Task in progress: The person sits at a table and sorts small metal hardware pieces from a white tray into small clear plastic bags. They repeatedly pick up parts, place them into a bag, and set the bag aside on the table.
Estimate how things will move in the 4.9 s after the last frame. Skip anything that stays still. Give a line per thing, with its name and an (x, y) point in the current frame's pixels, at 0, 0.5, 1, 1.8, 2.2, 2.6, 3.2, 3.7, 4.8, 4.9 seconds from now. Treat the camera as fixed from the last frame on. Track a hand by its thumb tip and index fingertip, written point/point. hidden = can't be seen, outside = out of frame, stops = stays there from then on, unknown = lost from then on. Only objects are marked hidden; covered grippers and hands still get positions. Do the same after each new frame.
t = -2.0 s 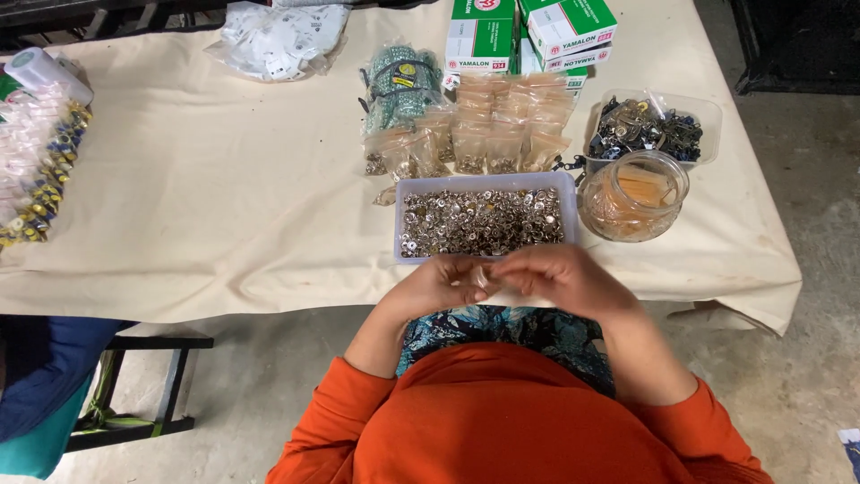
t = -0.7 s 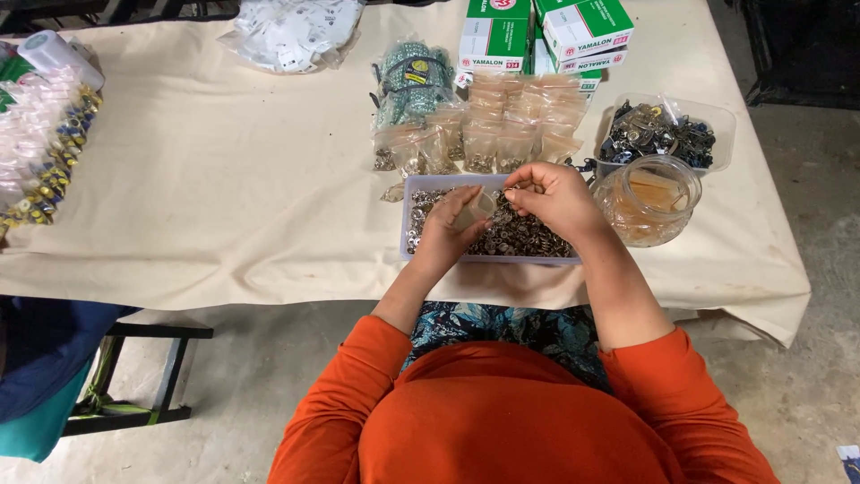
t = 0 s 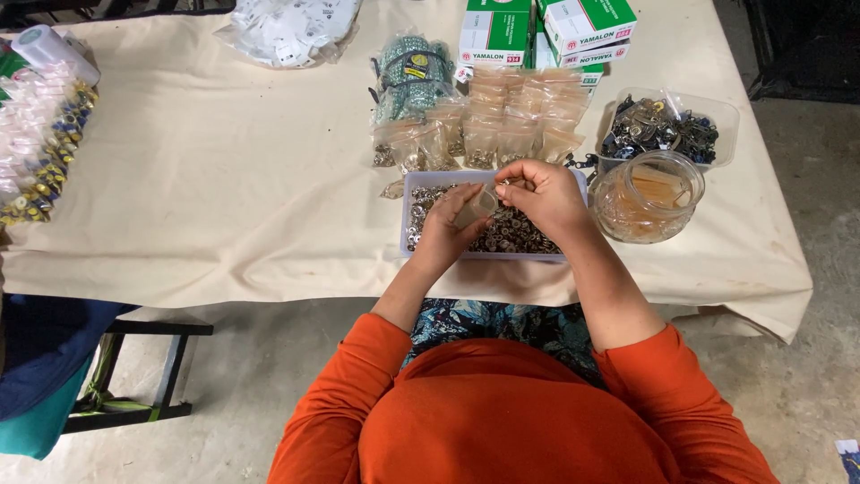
right hand: (503, 192)/(498, 176) (497, 194)/(494, 180) (509, 197)/(500, 188) (514, 201)/(506, 191) (496, 203)/(490, 188) (502, 197)/(492, 189) (494, 196)/(485, 185) (510, 239)/(503, 213) (499, 192)/(489, 183) (498, 191)/(488, 184)

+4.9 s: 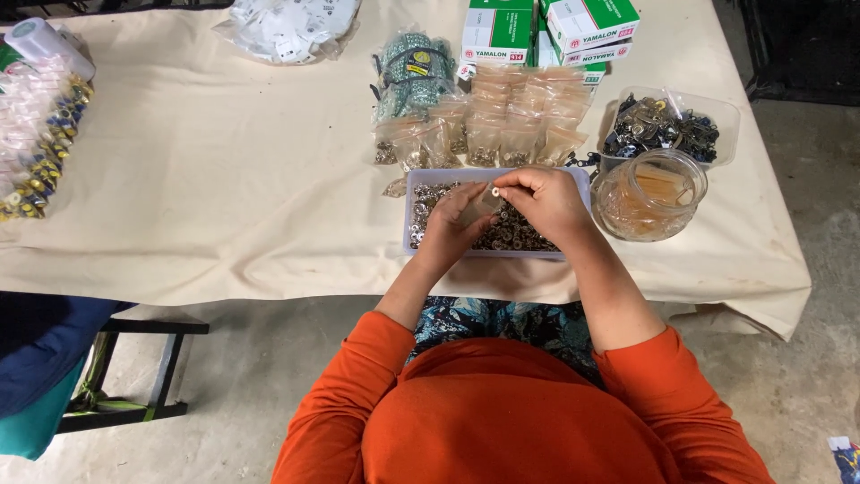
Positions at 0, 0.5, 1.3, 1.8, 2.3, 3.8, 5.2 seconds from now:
right hand: (503, 188)/(493, 181) (514, 235)/(518, 219) (523, 194)/(518, 186) (518, 183)/(514, 174) (512, 195)/(500, 184) (508, 194)/(504, 182) (498, 230)/(495, 222)

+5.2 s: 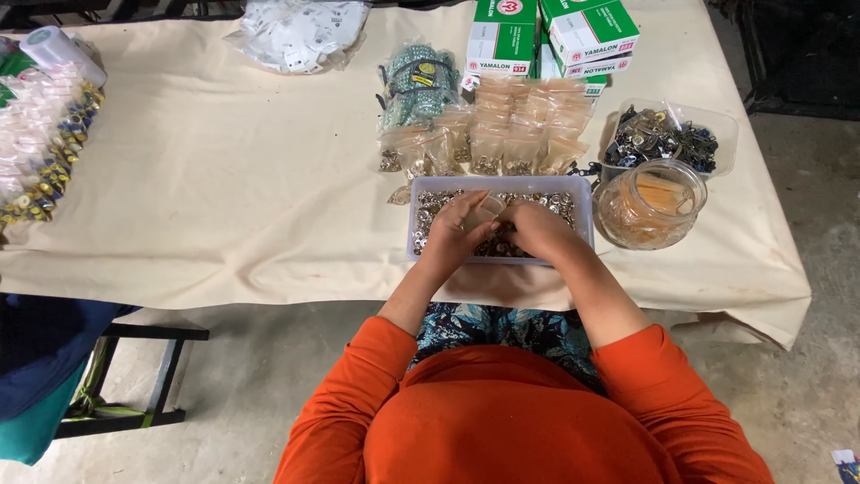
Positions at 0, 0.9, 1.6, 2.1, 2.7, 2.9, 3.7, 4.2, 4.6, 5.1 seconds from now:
right hand: (501, 236)/(498, 228) (504, 197)/(496, 188) (503, 199)/(492, 191) (506, 193)/(495, 189) (517, 220)/(512, 213) (522, 211)/(516, 197) (502, 203)/(493, 190) (501, 194)/(494, 192) (503, 201)/(493, 195) (493, 210)/(481, 205)

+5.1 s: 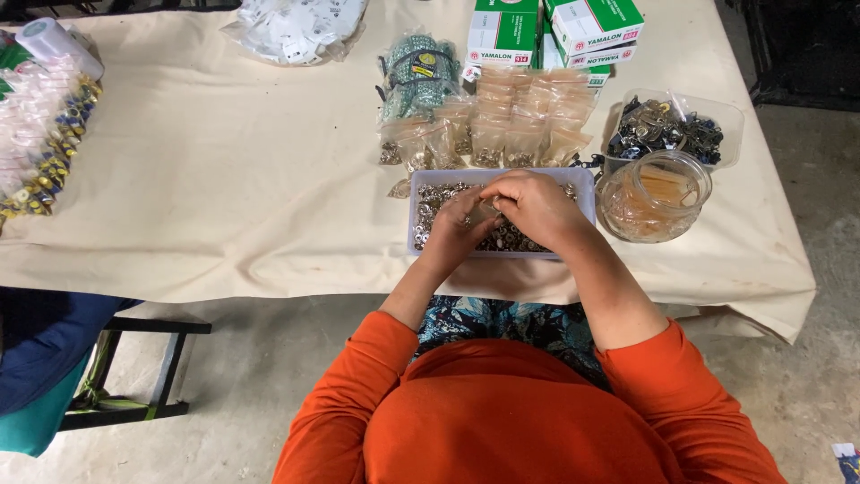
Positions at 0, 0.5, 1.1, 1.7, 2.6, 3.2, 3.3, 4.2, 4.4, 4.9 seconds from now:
small clear plastic zip bag: (484, 208) (487, 205) (489, 207) (491, 198) (396, 174) (398, 143) (393, 149) (399, 154) stops
small clear plastic zip bag: hidden hidden hidden hidden hidden hidden hidden (692, 154) (672, 181) (540, 237)
left hand: (504, 222)/(494, 191) (498, 220)/(489, 186) (497, 221)/(491, 188) (500, 213)/(497, 172) (404, 188)/(408, 181) (402, 160)/(375, 133) (391, 164)/(362, 136) (497, 209)/(503, 175) (543, 236)/(561, 211) (532, 225)/(548, 228)
right hand: (495, 202)/(483, 197) (517, 188)/(508, 183) (520, 198)/(516, 191) (517, 204)/(507, 201) (560, 283)/(553, 264) (594, 293)/(584, 277) (656, 268)/(644, 253) (749, 146)/(740, 147) (680, 195)/(675, 194) (564, 279)/(556, 268)

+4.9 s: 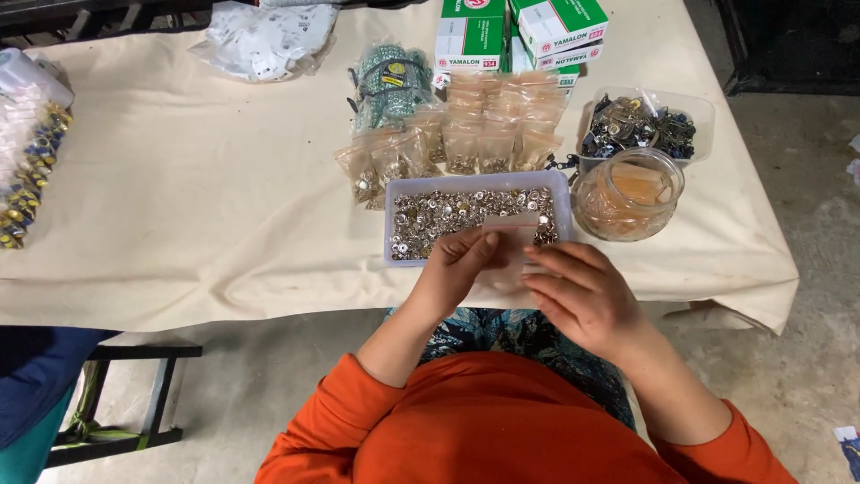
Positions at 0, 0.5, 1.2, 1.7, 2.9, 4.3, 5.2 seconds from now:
small clear plastic zip bag: (507, 249) (514, 270) (482, 351) (458, 278) (451, 217) (477, 215) (478, 219)
left hand: (498, 236)/(515, 238) (519, 262)/(529, 248) (497, 349)/(521, 317) (460, 287)/(471, 248) (463, 229)/(456, 196) (485, 231)/(480, 198) (486, 229)/(481, 198)
right hand: (531, 290)/(522, 280) (525, 269)/(521, 256) (509, 350)/(492, 342) (535, 229)/(527, 221) (503, 212)/(493, 206) (505, 195)/(495, 194) (500, 197)/(488, 197)

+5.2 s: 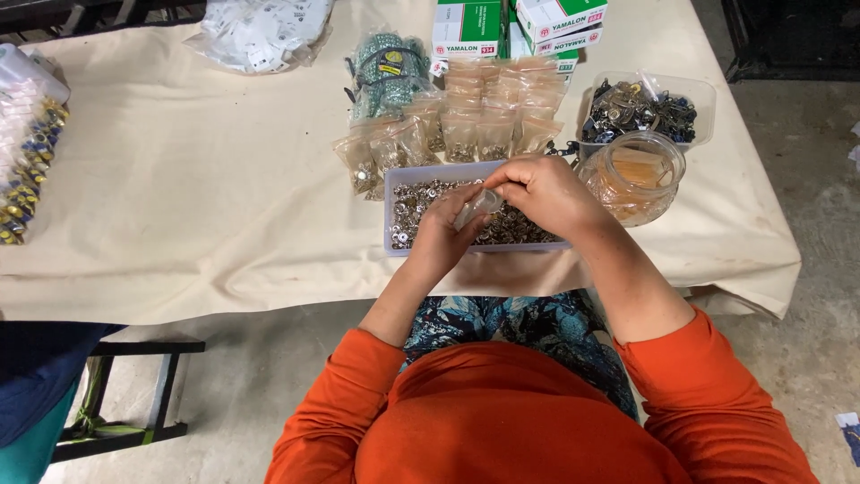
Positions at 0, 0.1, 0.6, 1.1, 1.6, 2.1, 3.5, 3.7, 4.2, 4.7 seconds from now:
small clear plastic zip bag: (478, 207) (478, 205) (463, 199) (469, 202) (475, 202) (476, 202) (465, 200) (469, 201) (471, 201) (475, 205)
left hand: (487, 217)/(482, 186) (486, 219)/(480, 187) (473, 212)/(465, 183) (477, 216)/(470, 186) (481, 218)/(476, 188) (482, 218)/(478, 189) (475, 214)/(467, 187) (477, 216)/(470, 187) (479, 218)/(472, 190) (483, 218)/(479, 189)
right hand: (501, 184)/(488, 183) (506, 182)/(493, 183) (497, 220)/(490, 212) (514, 190)/(507, 176) (505, 192)/(496, 183) (500, 189)/(493, 180) (499, 231)/(488, 213) (489, 223)/(490, 219) (512, 188)/(511, 176) (499, 189)/(498, 174)

